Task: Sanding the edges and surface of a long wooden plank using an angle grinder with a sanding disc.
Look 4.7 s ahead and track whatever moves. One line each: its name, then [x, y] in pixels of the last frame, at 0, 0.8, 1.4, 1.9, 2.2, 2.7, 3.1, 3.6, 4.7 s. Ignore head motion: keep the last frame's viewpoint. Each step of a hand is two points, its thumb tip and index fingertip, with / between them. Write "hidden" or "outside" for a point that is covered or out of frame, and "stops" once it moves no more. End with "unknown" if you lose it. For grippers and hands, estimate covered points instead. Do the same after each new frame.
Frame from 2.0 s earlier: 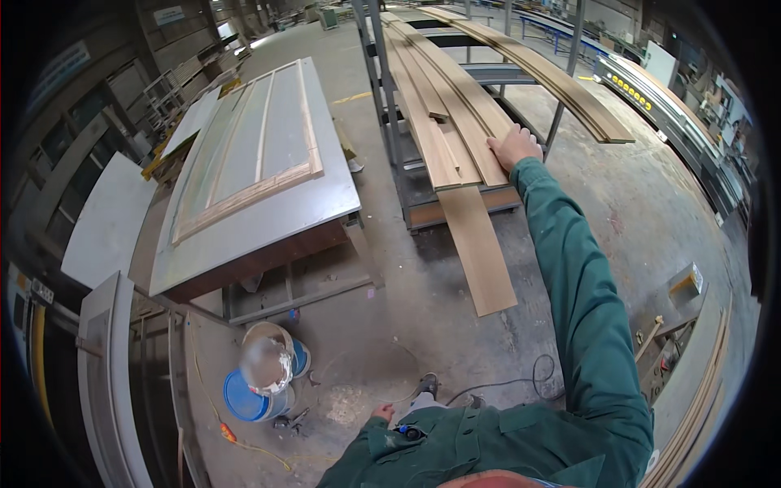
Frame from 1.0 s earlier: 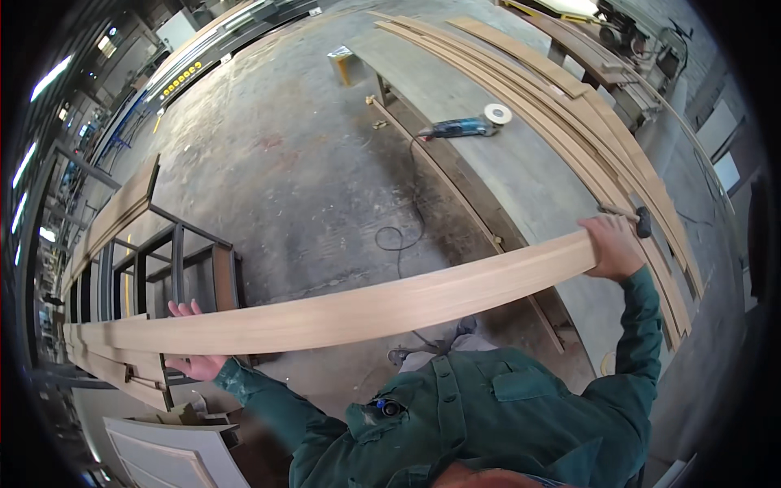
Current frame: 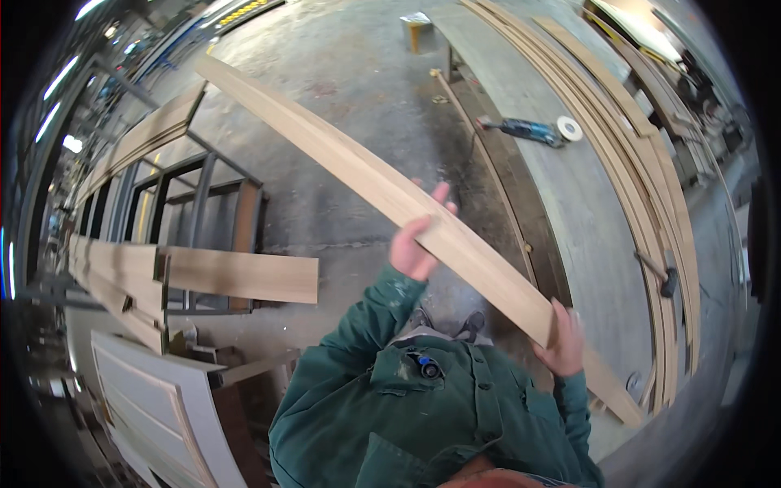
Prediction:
long light wooden plank: [427, 222] [546, 181] [583, 175] [547, 171] [534, 184] [505, 123] stops
teal angle grinder with sanding disc: [535, 132] [535, 132] [544, 147] [491, 136] [485, 123] [529, 137] [463, 99] [427, 69] [462, 32]
left hand: [430, 221]/[420, 182] [527, 200]/[529, 185] [532, 166]/[536, 148] [483, 166]/[484, 155] [483, 150]/[481, 134] [530, 165]/[536, 152] [467, 152]/[475, 141] [427, 110]/[439, 104] [442, 40]/[445, 39]
right hand: [536, 340]/[556, 299] [562, 276]/[588, 245] [595, 265]/[620, 239] [568, 245]/[586, 220] [552, 227]/[570, 203] [527, 157]/[528, 148] [469, 92]/[468, 94] [436, 65]/[440, 69] [453, 45]/[470, 55]

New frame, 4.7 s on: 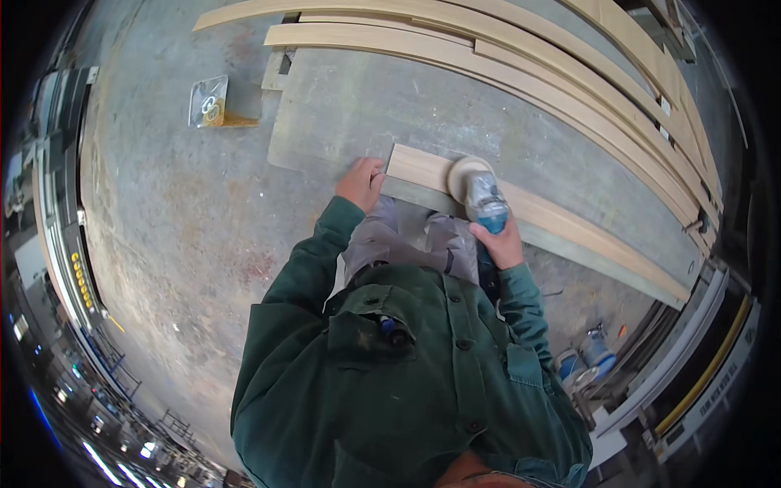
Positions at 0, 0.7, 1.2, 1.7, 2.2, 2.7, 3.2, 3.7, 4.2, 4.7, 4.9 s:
teal angle grinder with sanding disc: [491, 220] [473, 200] [553, 247] [437, 199] [414, 221] [540, 274] [543, 264] [599, 287] [557, 236] [605, 260] [622, 271]
left hand: [381, 176]/[379, 163] [383, 159]/[391, 138] [388, 145]/[387, 142] [363, 133]/[368, 128] [377, 134]/[385, 125] [451, 192]/[477, 170] [476, 200]/[497, 170] [473, 203]/[494, 172] [471, 171]/[480, 142] [503, 204]/[522, 188] [538, 224]/[557, 206]
right hand: [470, 225]/[492, 198] [439, 207]/[468, 189] [549, 236]/[545, 236] [407, 205]/[444, 181] [380, 225]/[421, 200] [520, 252]/[528, 251] [502, 249]/[518, 237] [594, 270]/[586, 270] [505, 240]/[521, 214] [568, 251]/[573, 240] [598, 258]/[599, 251]

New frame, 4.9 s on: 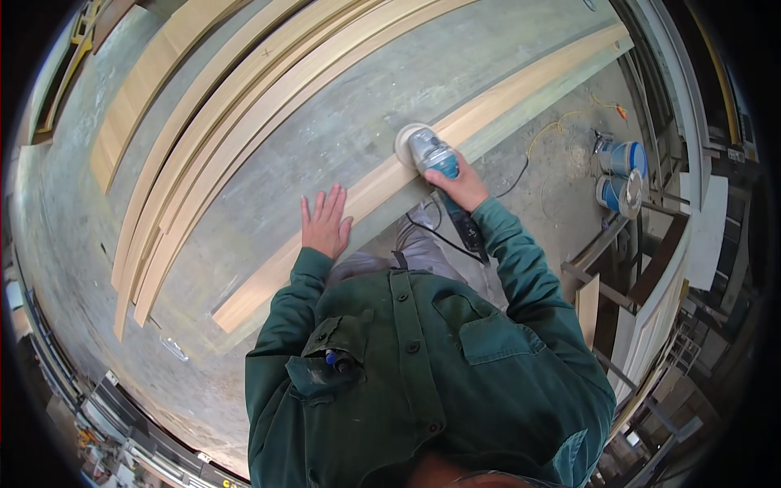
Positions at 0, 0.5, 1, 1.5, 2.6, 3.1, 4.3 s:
teal angle grinder with sanding disc: [443, 170] [524, 127] [433, 206] [540, 127] [514, 110] [586, 69] [605, 80]
right hand: [428, 173]/[442, 151] [520, 106]/[518, 108] [426, 225]/[433, 182] [534, 119]/[534, 114] [510, 117]/[506, 96] [584, 58]/[579, 59] [603, 72]/[598, 71]

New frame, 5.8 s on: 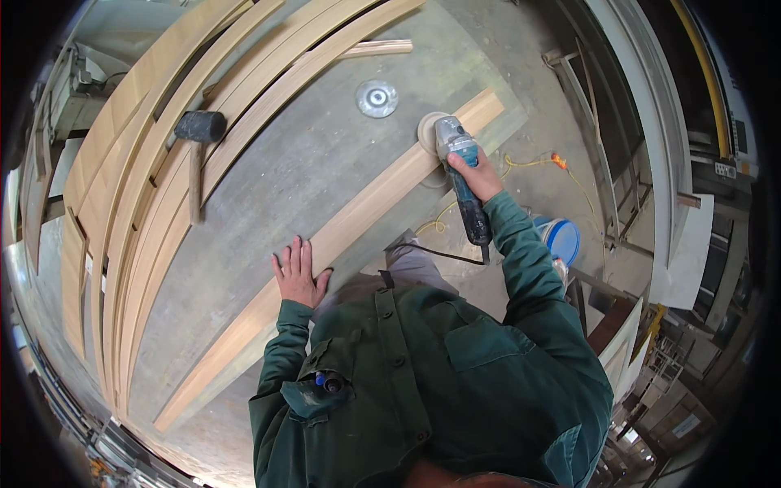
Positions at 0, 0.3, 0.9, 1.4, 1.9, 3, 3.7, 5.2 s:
long light wooden plank: [315, 254] [315, 254] [315, 254] [288, 250] [263, 231] [289, 240] [276, 258] [276, 258]
teal angle grinder with sanding disc: [463, 162] [503, 125] [455, 204] [398, 265] [453, 258] [422, 218] [503, 137] [502, 128]
left hand: [329, 270]/[307, 241] [337, 258]/[313, 229] [335, 259]/[309, 230] [300, 266]/[286, 252] [266, 231]/[263, 233] [308, 269]/[278, 242] [310, 274]/[276, 249] [277, 306]/[240, 289]
right hand: [450, 155]/[461, 143] [497, 113]/[500, 114] [442, 206]/[452, 181] [389, 285]/[399, 240] [440, 265]/[453, 239] [412, 232]/[427, 195] [497, 121]/[499, 122] [498, 110]/[499, 115]

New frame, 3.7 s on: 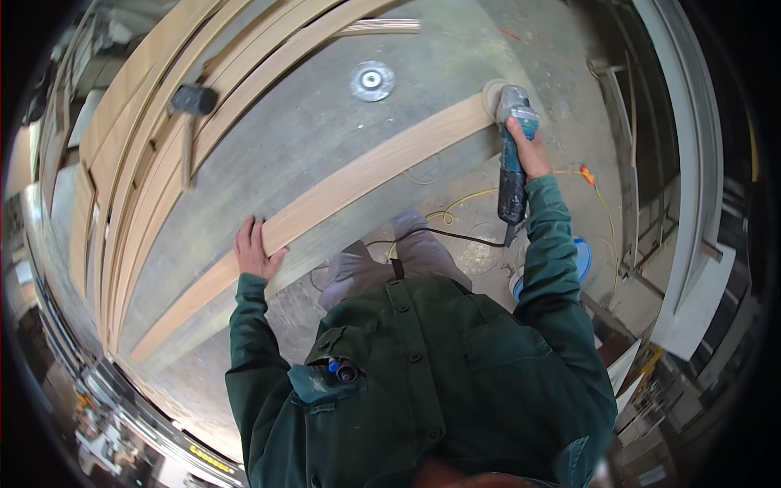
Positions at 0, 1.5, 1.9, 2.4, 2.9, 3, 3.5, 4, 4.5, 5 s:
teal angle grinder with sanding disc: [516, 140] [516, 130] [385, 203] [241, 282] [341, 218] [379, 202] [282, 284] [208, 312] [272, 265] [189, 318]
left hand: [288, 249]/[259, 220] [255, 274]/[224, 253] [263, 267]/[229, 244] [211, 299]/[181, 290] unknown
right hand: [510, 121]/[515, 123] [512, 110]/[517, 116] [366, 198]/[388, 178] [235, 298]/[241, 256] [317, 216]/[350, 191] [357, 193]/[392, 180] [264, 287]/[284, 262] [201, 324]/[209, 292] [249, 257]/[276, 239] [180, 325]/[190, 303]

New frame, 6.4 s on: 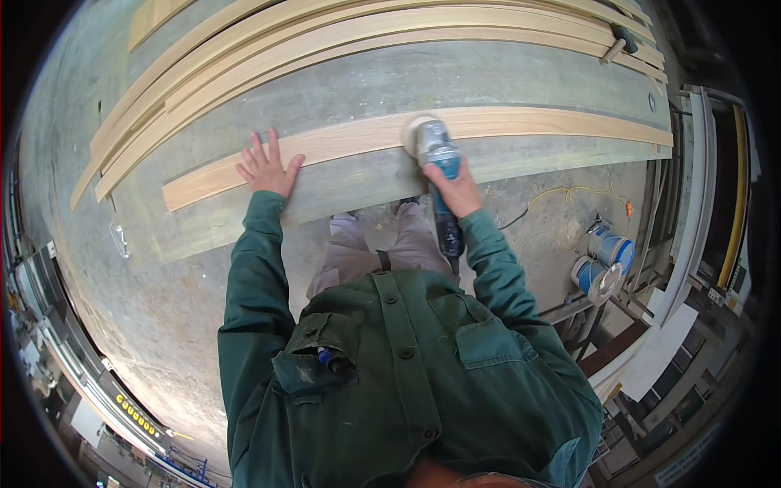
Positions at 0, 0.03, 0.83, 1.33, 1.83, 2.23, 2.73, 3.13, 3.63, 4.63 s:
teal angle grinder with sanding disc: [444, 168] [431, 169] [521, 151] [360, 156] [314, 166] [430, 159] [238, 190] [197, 200] [217, 217] [422, 186]
right hand: [432, 167]/[450, 150] [414, 172]/[436, 150] [524, 132]/[525, 141] [337, 159]/[366, 135] [292, 170]/[323, 145] [429, 137]/[438, 138] [217, 190]/[245, 165] [181, 205]/[202, 178] [198, 220]/[228, 196] [421, 167]/[436, 172]

